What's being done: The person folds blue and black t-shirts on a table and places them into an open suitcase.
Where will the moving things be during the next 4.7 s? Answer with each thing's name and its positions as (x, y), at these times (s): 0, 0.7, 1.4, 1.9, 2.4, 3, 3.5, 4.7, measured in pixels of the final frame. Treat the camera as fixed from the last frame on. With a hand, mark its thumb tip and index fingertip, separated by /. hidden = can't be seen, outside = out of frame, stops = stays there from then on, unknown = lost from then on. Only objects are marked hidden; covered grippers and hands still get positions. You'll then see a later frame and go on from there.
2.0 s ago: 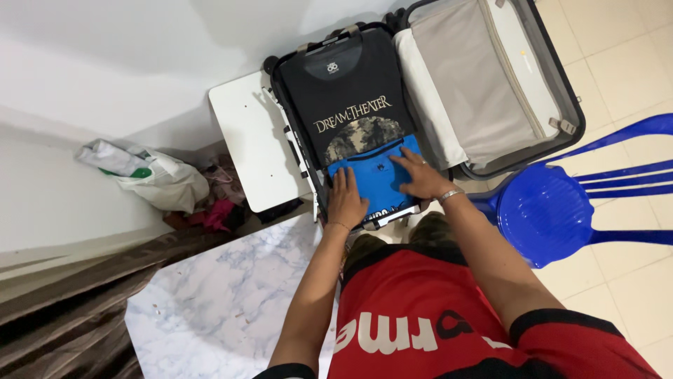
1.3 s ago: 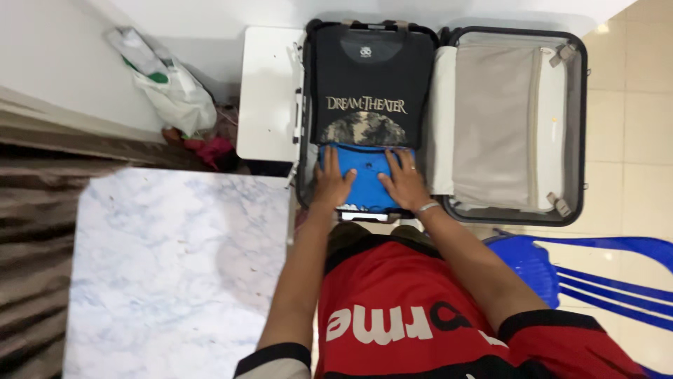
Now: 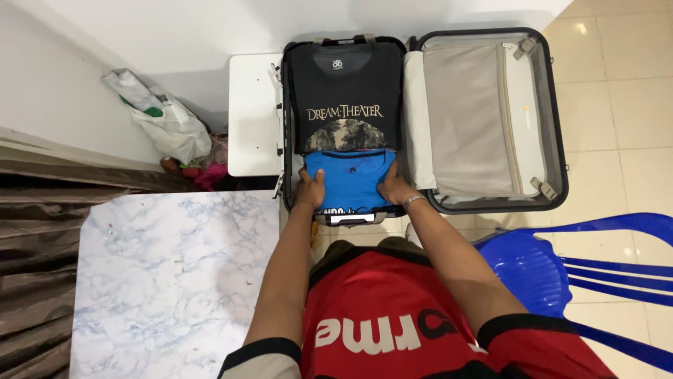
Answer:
stack of folded t-shirts with blue one on top: (351, 181) (351, 182) (352, 180) (354, 168) (368, 142) (271, 222) outside outside
left hand: (320, 170)/(302, 169) (321, 171)/(305, 171) (324, 167)/(301, 172) (316, 160)/(297, 148) (322, 141)/(299, 118) (228, 258)/(192, 250) outside outside
right hand: (379, 185)/(398, 159) (385, 191)/(398, 162) (377, 173)/(380, 179) (383, 159)/(394, 162) (407, 138)/(429, 122) (296, 207)/(303, 172) outside/(181, 345) outside

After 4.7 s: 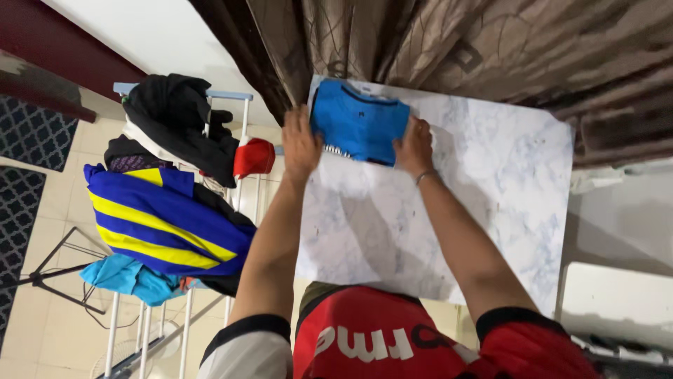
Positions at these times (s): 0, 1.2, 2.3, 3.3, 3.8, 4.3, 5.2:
left hand: (318, 134)/(302, 105) (371, 177)/(376, 159) outside (617, 372)/(591, 364) outside outside/(626, 351) outside/(615, 337)
right hand: (392, 137)/(413, 112) (445, 235)/(471, 214) outside outside outside outside outside

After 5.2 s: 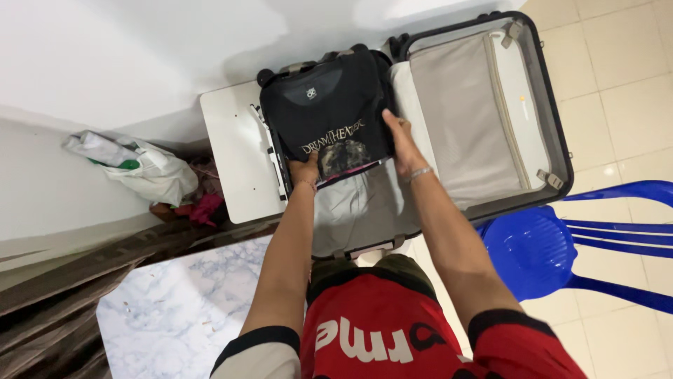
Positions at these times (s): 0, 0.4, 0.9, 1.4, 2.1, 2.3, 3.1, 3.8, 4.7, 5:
black Dream Theater t-shirt: (328, 118) (329, 119) (334, 113) (360, 116) (361, 165) (323, 189) outside outside outside outside
left hand: (318, 154)/(285, 160) (319, 151)/(295, 160) (321, 151)/(303, 157) (288, 156)/(315, 150) (335, 239)/(321, 217) (307, 297)/(287, 270) outside outside outside outside
right hand: (386, 113)/(387, 117) (363, 114)/(372, 128) (366, 127)/(375, 106) (409, 143)/(407, 115) (431, 199)/(420, 167) (396, 222)/(379, 190) outside outside (189, 356)/(179, 342) outside/(160, 377)

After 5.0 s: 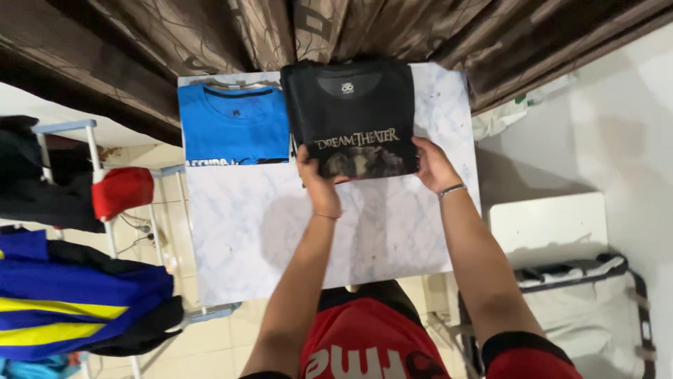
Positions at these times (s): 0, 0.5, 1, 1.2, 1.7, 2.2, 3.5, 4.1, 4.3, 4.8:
black Dream Theater t-shirt: (353, 119) (353, 120) (365, 119) (380, 119) (465, 181) (606, 352) (588, 322) (557, 313) (555, 313) (567, 313)
left hand: (316, 154)/(306, 140) (316, 119)/(301, 115) (321, 111)/(312, 107) (331, 102)/(324, 97) (426, 145)/(423, 137) (597, 289)/(596, 276) (608, 304)/(623, 284) (580, 293)/(577, 275) (587, 291)/(582, 269) (601, 282)/(596, 269)
right hand: (414, 139)/(403, 137) (403, 109)/(410, 110) (423, 101)/(426, 99) (446, 108)/(451, 107) (541, 224)/(545, 221) outside (602, 361)/(614, 367) (563, 351)/(565, 358) (589, 351)/(580, 360) (608, 358)/(602, 365)

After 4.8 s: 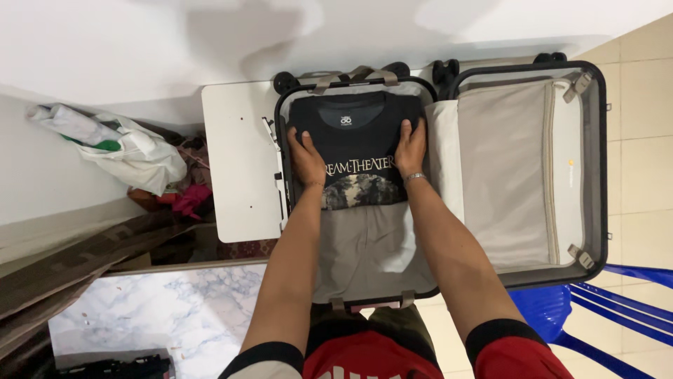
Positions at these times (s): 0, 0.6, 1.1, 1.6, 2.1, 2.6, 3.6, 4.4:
left hand: (305, 132)/(293, 127) (343, 147)/(315, 124) (342, 154)/(310, 132) (350, 185)/(322, 159) (346, 202)/(319, 177) (352, 245)/(329, 231) outside outside
right hand: (406, 120)/(420, 114) (363, 139)/(388, 110) (369, 151)/(392, 122) (372, 177)/(393, 154) (378, 173)/(400, 150) (390, 242)/(395, 215) outside outside

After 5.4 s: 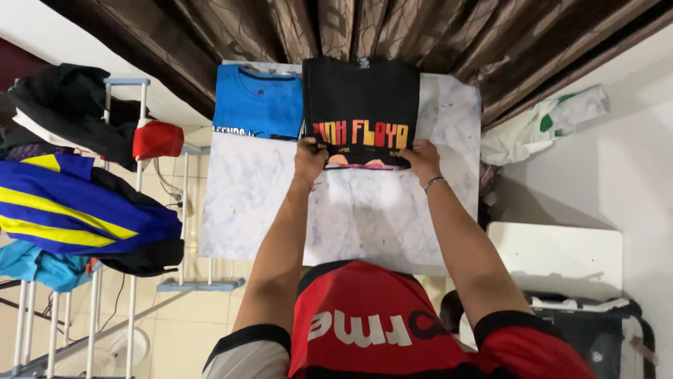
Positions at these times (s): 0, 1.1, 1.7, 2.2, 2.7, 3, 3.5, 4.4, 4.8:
black Pink Floyd t-shirt: (361, 114) (358, 119) (374, 125) (394, 170) (462, 260) (506, 330) outside (565, 374) (566, 359)
left hand: (324, 150)/(314, 142) (321, 104)/(316, 106) (326, 115)/(320, 117) (347, 149)/(343, 146) (436, 233)/(431, 226) (502, 306)/(498, 296) outside (609, 375)/(610, 371) (612, 348)/(611, 347)
right hand: (401, 151)/(406, 146) (411, 104)/(406, 104) (429, 131)/(425, 125) (434, 210)/(435, 193) (491, 346)/(500, 327) outside outside outside outside

